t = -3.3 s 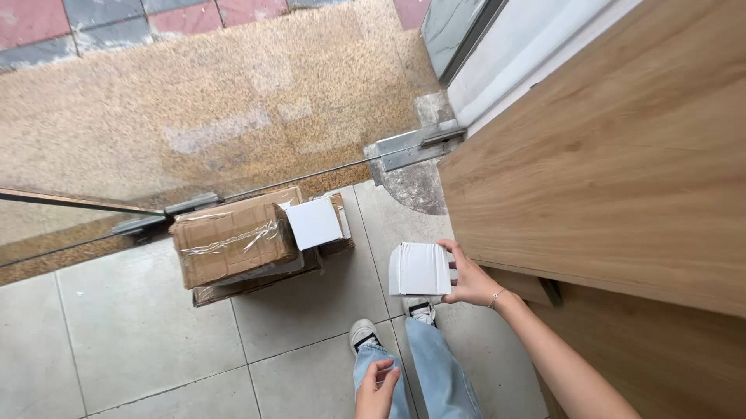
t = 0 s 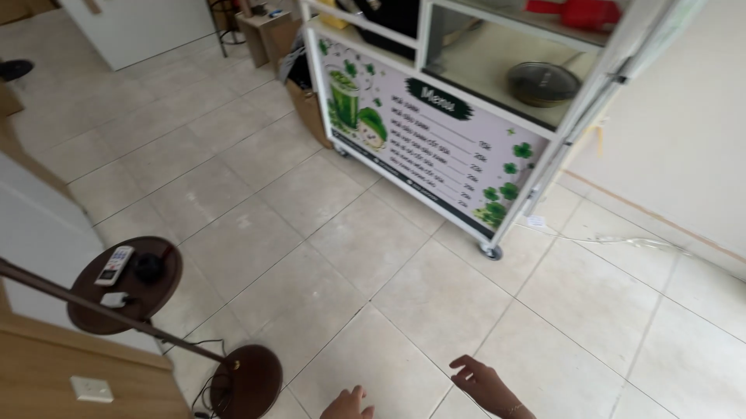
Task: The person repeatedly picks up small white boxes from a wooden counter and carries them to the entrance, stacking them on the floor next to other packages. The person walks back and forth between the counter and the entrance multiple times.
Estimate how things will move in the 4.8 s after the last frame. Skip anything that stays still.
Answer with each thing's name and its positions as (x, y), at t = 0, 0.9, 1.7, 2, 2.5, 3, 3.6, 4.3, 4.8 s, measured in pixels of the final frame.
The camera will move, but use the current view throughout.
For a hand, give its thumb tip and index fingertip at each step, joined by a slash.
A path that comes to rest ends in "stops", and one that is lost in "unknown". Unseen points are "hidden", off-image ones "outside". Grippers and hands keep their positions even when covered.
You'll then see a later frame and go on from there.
right hand: (454, 377)/(452, 370) (313, 173)/(312, 177) (203, 104)/(205, 109) (170, 76)/(172, 80) (121, 53)/(124, 58) (93, 40)/(97, 44) (43, 2)/(47, 6) outside outside

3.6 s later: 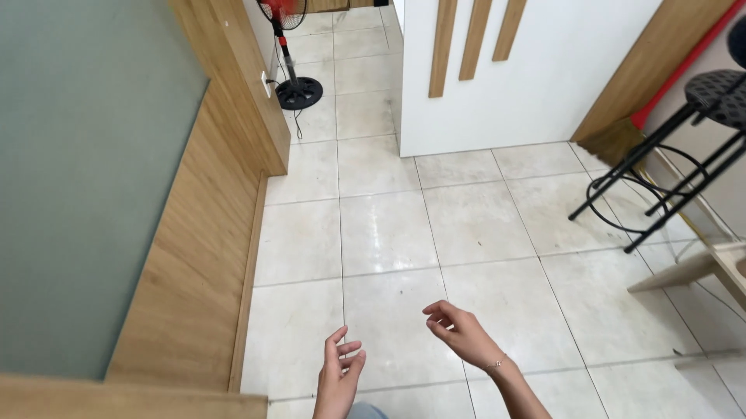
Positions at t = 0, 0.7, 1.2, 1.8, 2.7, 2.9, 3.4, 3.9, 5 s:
left hand: (361, 351)/(346, 330) (330, 147)/(329, 142) (342, 70)/(340, 69) (334, 19)/(333, 19) outside outside outside outside outside
right hand: (428, 322)/(426, 318) (375, 134)/(374, 137) (372, 60)/(372, 63) (361, 11)/(362, 15) outside outside outside outside outside

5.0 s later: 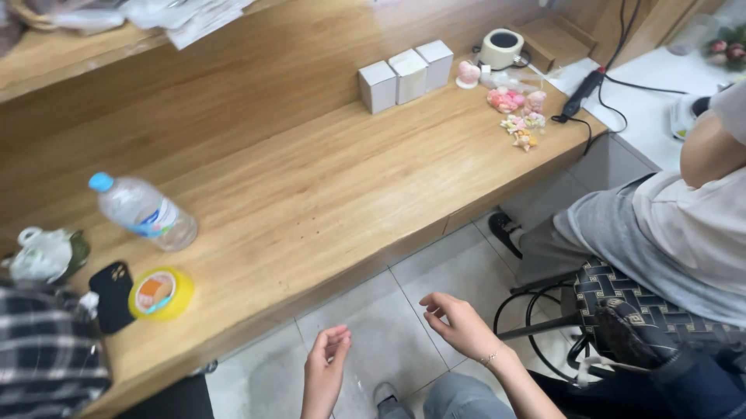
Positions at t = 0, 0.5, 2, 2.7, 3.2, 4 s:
small white box: (377, 87) (377, 87) (380, 116) (366, 208) (324, 336) outside
left hand: (349, 341)/(347, 331) (368, 244)/(362, 234) (392, 123)/(359, 109) (343, 209)/(319, 206) (370, 343)/(275, 392) outside
right hand: (426, 317)/(425, 309) (438, 220)/(436, 216) (463, 165)/(461, 164) (400, 203)/(372, 183) (337, 314)/(316, 313) outside

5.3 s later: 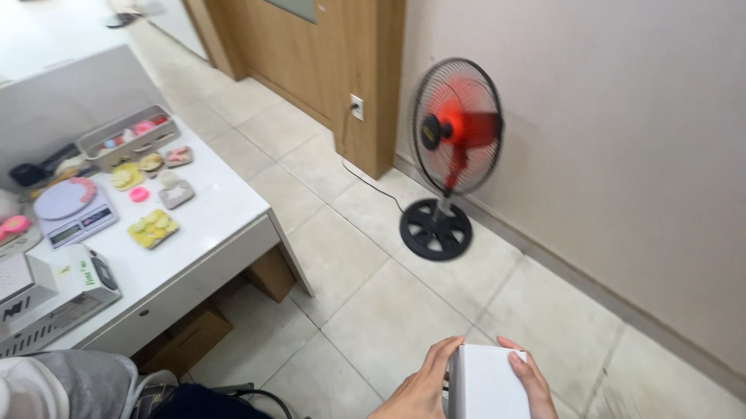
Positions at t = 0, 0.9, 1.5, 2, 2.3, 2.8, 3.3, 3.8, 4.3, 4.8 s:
small white box: (490, 383) (400, 206) (318, 131) (267, 70) (240, 58) (161, 6) outside outside outside outside
left hand: outside/(458, 335) (377, 228)/(364, 231) (323, 139)/(303, 156) (273, 80)/(259, 99) (244, 66)/(234, 87) (162, 7)/(155, 27) outside outside outside outside
right hand: (514, 354)/(499, 340) (397, 166)/(390, 173) (313, 102)/(311, 110) (255, 40)/(254, 49) (227, 29)/(228, 39) outside outside outside outside outside

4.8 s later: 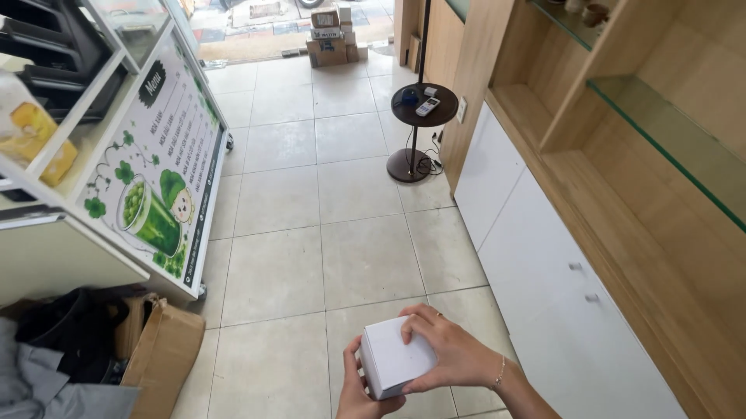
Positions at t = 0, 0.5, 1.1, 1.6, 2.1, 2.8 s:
small white box: (399, 356) (342, 206) (324, 108) (331, 52) (325, 13) outside
left hand: (402, 400)/(363, 336) (341, 228)/(322, 196) (317, 121)/(311, 100) (327, 60)/(318, 53) (320, 19)/(317, 12) outside
right hand: (406, 395)/(410, 341) (335, 203)/(341, 176) (316, 96)/(324, 80) (330, 33)/(330, 17) outside outside

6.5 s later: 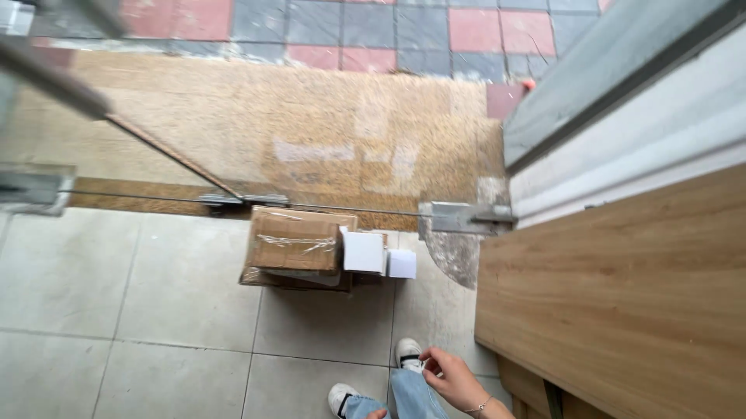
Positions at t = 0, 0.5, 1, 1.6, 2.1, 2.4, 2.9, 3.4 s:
right hand: (423, 368)/(421, 358) (392, 395)/(386, 386) outside outside outside unknown

